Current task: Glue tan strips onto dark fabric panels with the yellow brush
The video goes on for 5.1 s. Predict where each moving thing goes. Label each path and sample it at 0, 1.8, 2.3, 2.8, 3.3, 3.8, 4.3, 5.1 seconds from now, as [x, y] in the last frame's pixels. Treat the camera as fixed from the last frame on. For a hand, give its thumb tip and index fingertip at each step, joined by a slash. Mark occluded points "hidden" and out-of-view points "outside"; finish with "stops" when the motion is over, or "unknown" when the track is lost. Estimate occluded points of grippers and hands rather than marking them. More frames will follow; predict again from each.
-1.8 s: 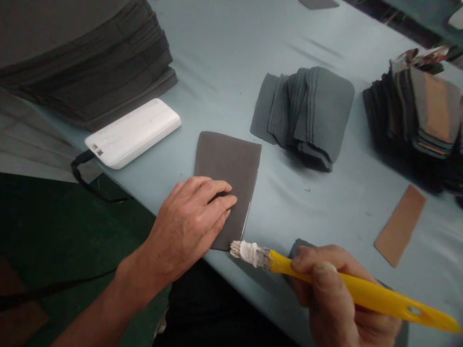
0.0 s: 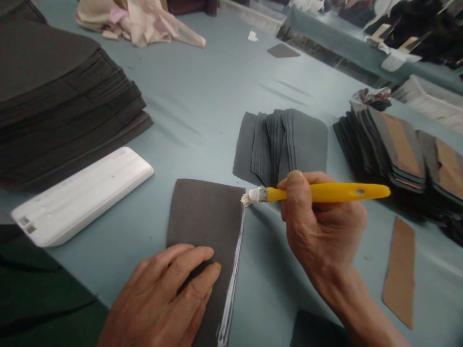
yellow-handled glue brush: [311, 193] hidden outside [204, 340] [214, 226] [219, 169] [220, 184] hidden
left hand: [193, 289]/[217, 274] [273, 311]/[257, 259] unknown
right hand: [290, 171]/[279, 193] outside outside [164, 308]/[181, 324] [180, 210]/[198, 227] [198, 149]/[202, 175] [196, 162]/[198, 188] unknown

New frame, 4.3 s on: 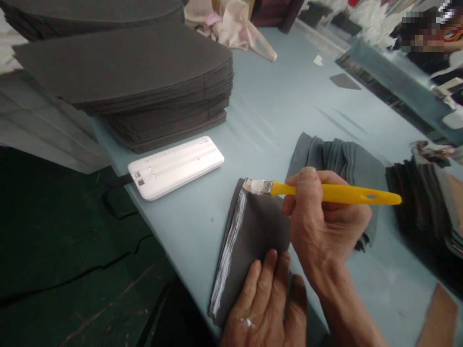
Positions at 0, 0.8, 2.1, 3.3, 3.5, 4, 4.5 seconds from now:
dark gray-brown fabric panel: [255, 253] [255, 253] [255, 253] [261, 248] [265, 246] [264, 240] [263, 240]
left hand: [322, 333]/[298, 279] outside/[318, 287] [252, 330]/[276, 276] [236, 322]/[250, 306] [241, 314]/[260, 297] [247, 291]/[280, 281] [247, 294]/[265, 291]
right hand: [299, 168]/[285, 189] outside unknown

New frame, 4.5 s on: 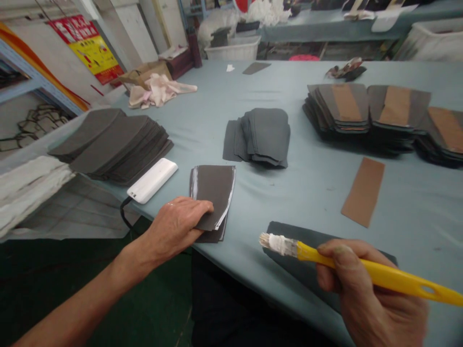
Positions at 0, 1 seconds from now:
yellow-handled glue brush: [356, 265] outside
dark gray-brown fabric panel: [212, 195] [261, 211]
left hand: [204, 221]/[212, 214] [252, 224]/[246, 193]
right hand: [330, 239]/[319, 259] outside

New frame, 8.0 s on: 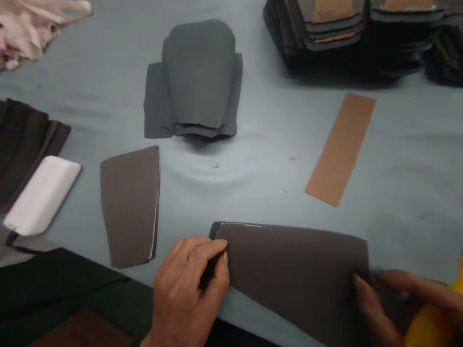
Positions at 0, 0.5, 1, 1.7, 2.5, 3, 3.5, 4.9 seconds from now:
yellow-handled glue brush: hidden hidden [440, 306] [430, 309] [447, 327] [298, 254] [370, 269] [431, 290]
dark gray-brown fabric panel: [297, 277] [294, 277] [294, 275] [286, 269] [286, 274] stops
left hand: [218, 251]/[227, 249] [216, 251]/[224, 249] [217, 252]/[223, 247] [328, 297]/[328, 251] [273, 281]/[259, 227] [254, 273]/[258, 229] [265, 274]/[259, 227] [268, 276]/[258, 226]

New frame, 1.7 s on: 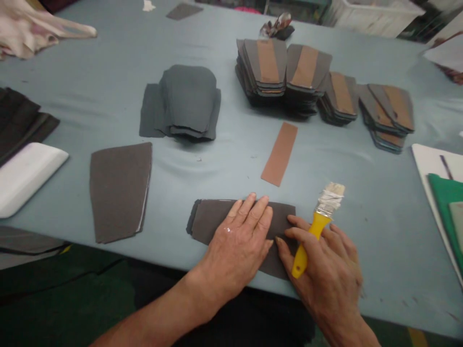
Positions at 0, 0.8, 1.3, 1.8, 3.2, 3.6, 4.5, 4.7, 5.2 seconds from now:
yellow-handled glue brush: [316, 229] [320, 232] [253, 211] [292, 217] [306, 206] [293, 199] [298, 200] [302, 201] [278, 210]
left hand: [271, 239]/[271, 210] [238, 237]/[229, 200] [225, 233]/[228, 202] [232, 232]/[229, 200] [235, 235]/[228, 200] [235, 235]/[229, 200] [197, 238]/[180, 200] [221, 255]/[218, 218] [272, 283]/[266, 241]
right hand: [282, 235]/[287, 234] [281, 236]/[287, 237] [230, 228]/[232, 213] [261, 239]/[270, 221] [268, 218]/[267, 223] [272, 210]/[275, 216] [275, 211]/[277, 217] [276, 215]/[279, 219] unknown

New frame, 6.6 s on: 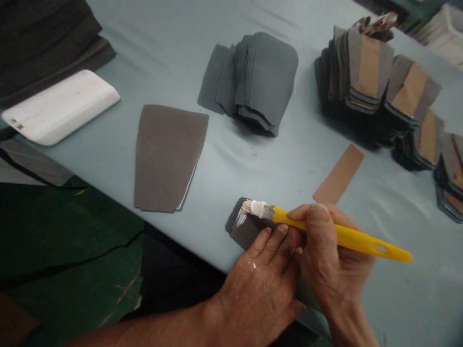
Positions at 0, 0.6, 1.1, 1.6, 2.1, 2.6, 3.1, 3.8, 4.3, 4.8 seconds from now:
yellow-handled glue brush: [322, 230] [329, 248] [319, 232] [314, 241] outside outside outside outside outside outside
left hand: [313, 300]/[307, 246] [305, 293]/[311, 252] [314, 304]/[309, 246] [308, 301]/[309, 254] [305, 292]/[307, 249] [295, 282]/[306, 245] [294, 280]/[306, 245] [294, 282]/[306, 247] [295, 284]/[307, 247] [291, 280]/[310, 248]
right hand: [310, 208]/[291, 223] [307, 221]/[286, 236] [320, 204]/[294, 226] [311, 211]/[288, 235] outside/[446, 291] outside/[455, 328] outside/[418, 307] outside/[419, 310] outside/[408, 306] outside

